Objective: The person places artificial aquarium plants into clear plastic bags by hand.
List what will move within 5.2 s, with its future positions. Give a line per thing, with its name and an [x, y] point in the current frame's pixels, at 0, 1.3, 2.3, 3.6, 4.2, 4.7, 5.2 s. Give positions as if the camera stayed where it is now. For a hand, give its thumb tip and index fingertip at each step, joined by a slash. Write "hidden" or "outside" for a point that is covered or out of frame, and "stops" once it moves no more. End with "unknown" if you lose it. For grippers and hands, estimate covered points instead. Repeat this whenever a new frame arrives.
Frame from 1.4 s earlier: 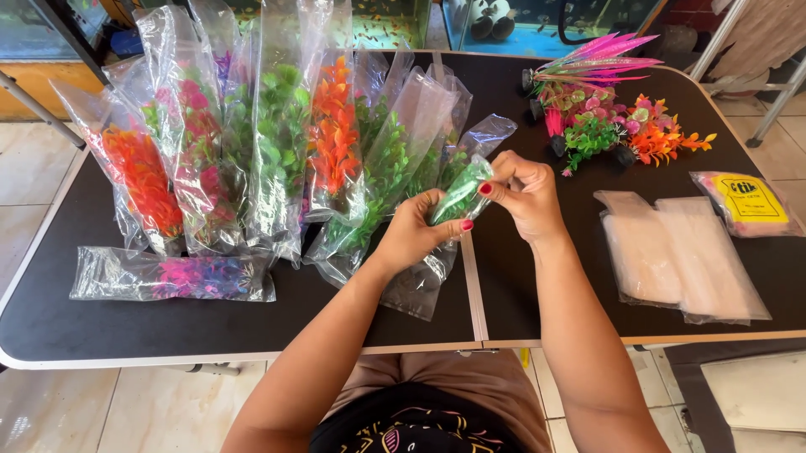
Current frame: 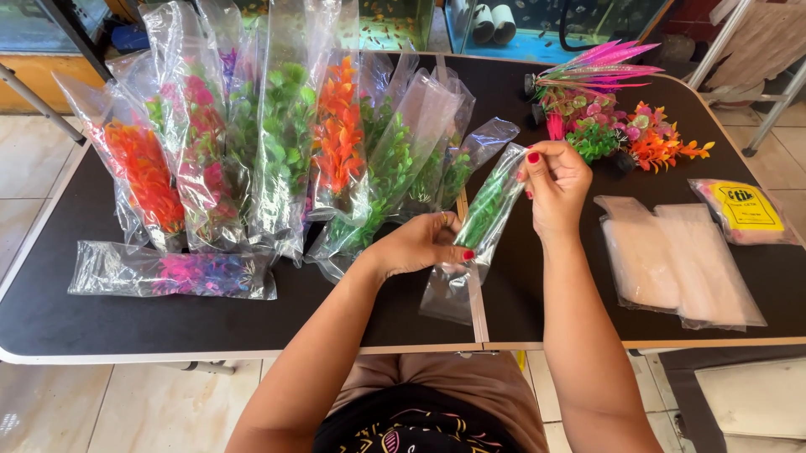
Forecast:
small green plant in clear bag: [476, 226] [487, 200] [490, 197] [478, 178] [450, 172] [433, 166] [437, 161]
left hand: [475, 255]/[464, 247] [483, 241]/[483, 224] [492, 240]/[479, 200] [493, 91]/[477, 89] [444, 58]/[428, 75] [412, 43]/[387, 29] [420, 71]/[420, 77]
right hand: [532, 147]/[531, 151] [536, 176]/[515, 125] [513, 167]/[506, 159] [450, 211]/[444, 203] [450, 222]/[446, 225] [448, 230]/[447, 235] [438, 233]/[435, 226]

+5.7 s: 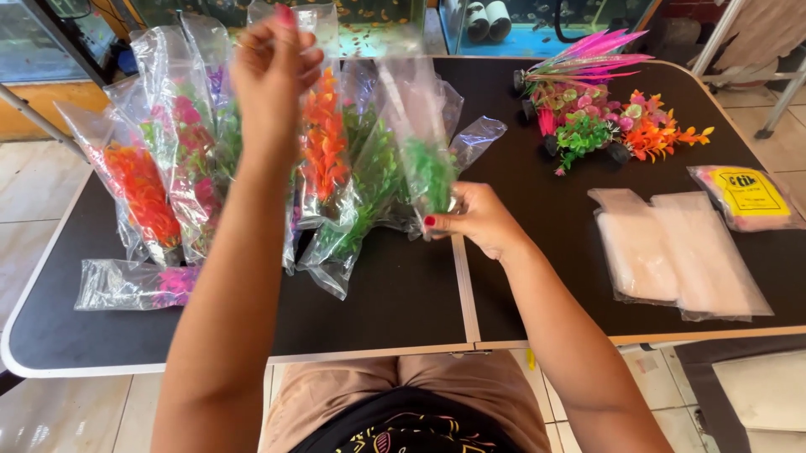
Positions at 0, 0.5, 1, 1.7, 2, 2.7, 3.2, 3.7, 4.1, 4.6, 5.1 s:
small green plant in clear bag: [421, 151] [416, 158] [412, 127] [350, 90] [350, 87] [357, 104] stops
long clear plastic bag: hidden hidden hidden hidden hidden hidden [711, 257] outside outside [496, 170] [454, 212]
left hand: [302, 26]/[297, 29] [383, 99]/[383, 107] [413, 172]/[395, 172] [386, 131]/[367, 114] [393, 142]/[365, 111] [470, 266]/[470, 242] [475, 281]/[473, 268] [476, 276]/[476, 264] [503, 258]/[504, 246] [492, 186]/[486, 182] [458, 170]/[448, 157]
right hand: [425, 223]/[424, 208] [418, 232]/[418, 221] [415, 217]/[411, 195] [419, 216]/[411, 200] [419, 213]/[412, 200] [544, 186]/[539, 177] [700, 266]/[715, 265] [804, 248]/[796, 250] outside/[794, 186] [539, 131]/[513, 126] [455, 157]/[450, 163]

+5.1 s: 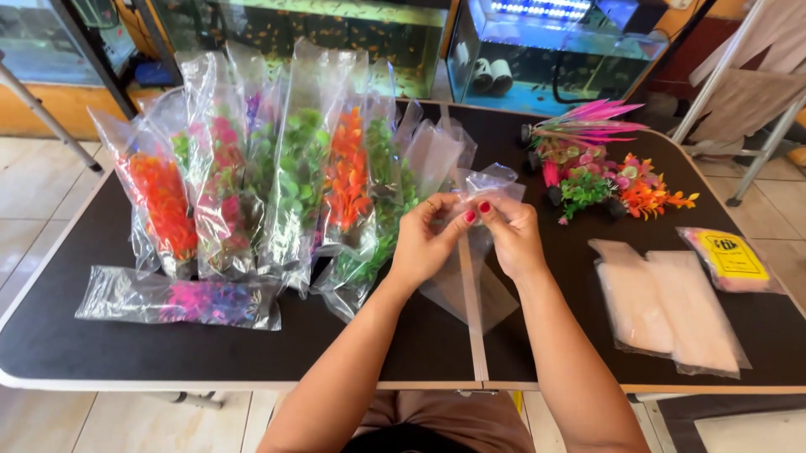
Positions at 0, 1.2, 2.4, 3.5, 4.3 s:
long clear plastic bag: [470, 252] [473, 249] [476, 262] [459, 241] [479, 226]
left hand: [478, 213]/[468, 200] [441, 216]/[456, 225] [466, 213]/[467, 216] [453, 214]/[453, 230] [468, 232]/[461, 242]
right hand: [474, 200]/[468, 206] [523, 249]/[501, 183] [466, 229]/[475, 240] [449, 253]/[449, 246] [470, 223]/[469, 217]

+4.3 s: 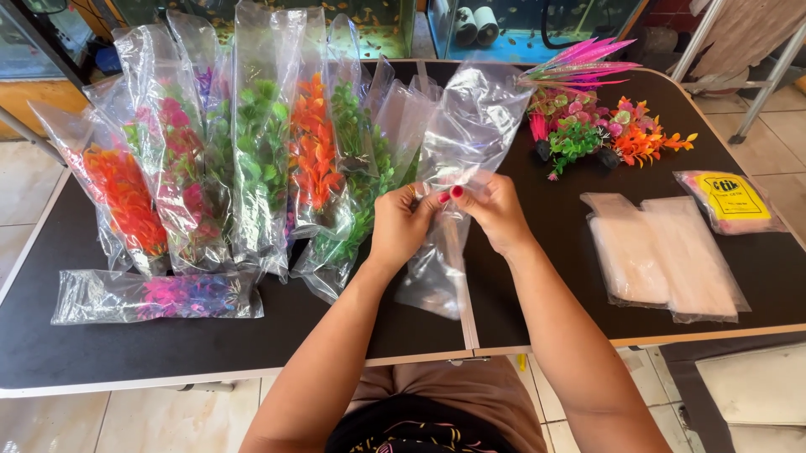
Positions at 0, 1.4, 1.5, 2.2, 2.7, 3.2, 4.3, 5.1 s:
long clear plastic bag: [456, 189] [445, 232] [445, 238] [465, 246] [463, 228] [466, 220] [424, 243] [427, 247]
pink long-leaf artificial plant: [576, 68] [576, 68] [576, 68] [576, 68] [571, 68] [569, 76] [437, 79] [543, 118]
left hand: [446, 196]/[440, 207] [442, 194]/[433, 195] [449, 201]/[433, 201] [445, 190]/[441, 205] [449, 198]/[443, 212] [457, 207]/[451, 217] [425, 172]/[422, 176] [441, 187]/[432, 190]
right hand: [445, 186]/[445, 180] [441, 184]/[445, 175] [452, 173]/[454, 167] [509, 126]/[507, 123] [515, 88]/[519, 65] [517, 96]/[513, 88] [432, 161]/[449, 134] [456, 150]/[462, 142]

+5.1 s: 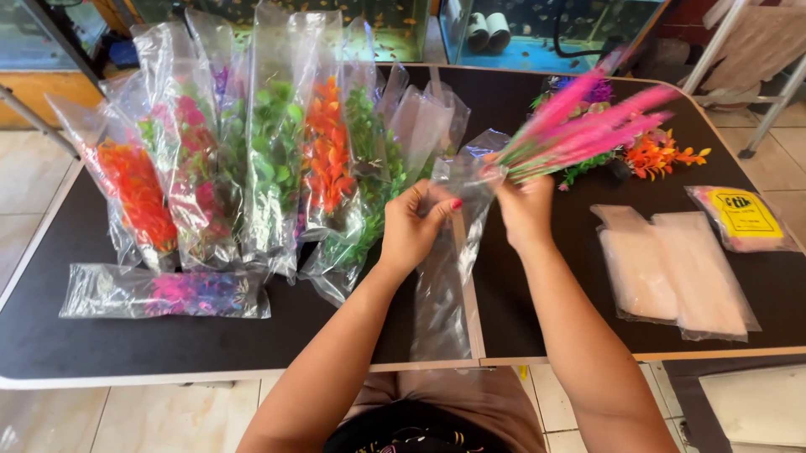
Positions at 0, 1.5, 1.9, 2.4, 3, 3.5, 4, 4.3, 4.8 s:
long clear plastic bag: [447, 262] [436, 300] [430, 308] [443, 312] [471, 303] [479, 304] [457, 313] [482, 315] [447, 312]
pink long-leaf artificial plant: [569, 136] [578, 144] [541, 138] [511, 130] [474, 122] [458, 121] [476, 131] [455, 137] [483, 146]
left hand: [464, 202]/[454, 204] [472, 218]/[459, 202] [475, 217]/[464, 192] [467, 204]/[461, 181] [451, 190]/[442, 202] [456, 195]/[443, 180] [452, 191]/[446, 194] [456, 193]/[452, 197] [449, 192]/[436, 193]
right hand: [479, 164]/[485, 156] [483, 181]/[499, 155] [471, 200]/[486, 152] [477, 193]/[504, 130] [454, 199]/[457, 178] [460, 197]/[466, 198] [461, 196]/[480, 204] stops

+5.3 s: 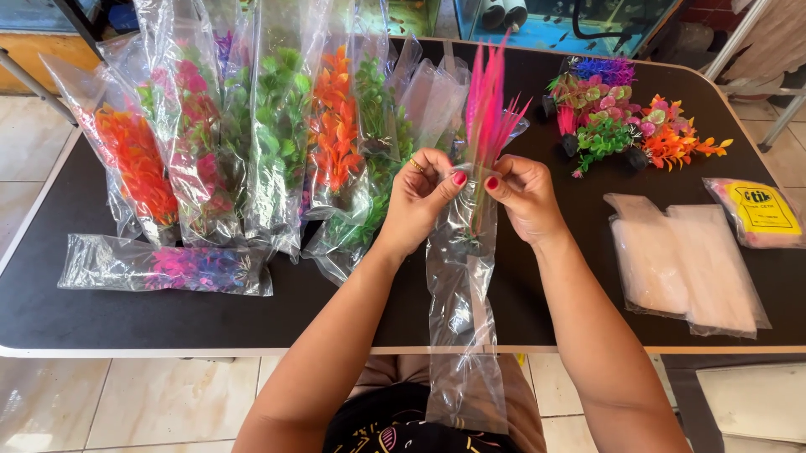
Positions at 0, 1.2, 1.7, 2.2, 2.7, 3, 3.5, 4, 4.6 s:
long clear plastic bag: [462, 297] [477, 304] [444, 299] [446, 300] [447, 299] [446, 298] [446, 283] [477, 231] [514, 238]
pink long-leaf artificial plant: [485, 136] [468, 166] [465, 186] [460, 206] [458, 229] [456, 235] [462, 227] [509, 189] [533, 211]
left hand: [469, 174]/[457, 169] [462, 178]/[446, 182] [455, 168]/[441, 177] [459, 169]/[444, 180] [450, 164]/[438, 176] [445, 159]/[432, 175] [462, 173]/[444, 153] [494, 257]/[487, 233] [502, 275]/[500, 257]
right hand: [481, 178]/[495, 186] [482, 169]/[486, 184] [483, 173]/[491, 188] [487, 168]/[483, 183] [489, 166]/[484, 180] [484, 164]/[478, 179] [472, 179]/[502, 184] [575, 128]/[579, 151] [627, 125]/[624, 145]

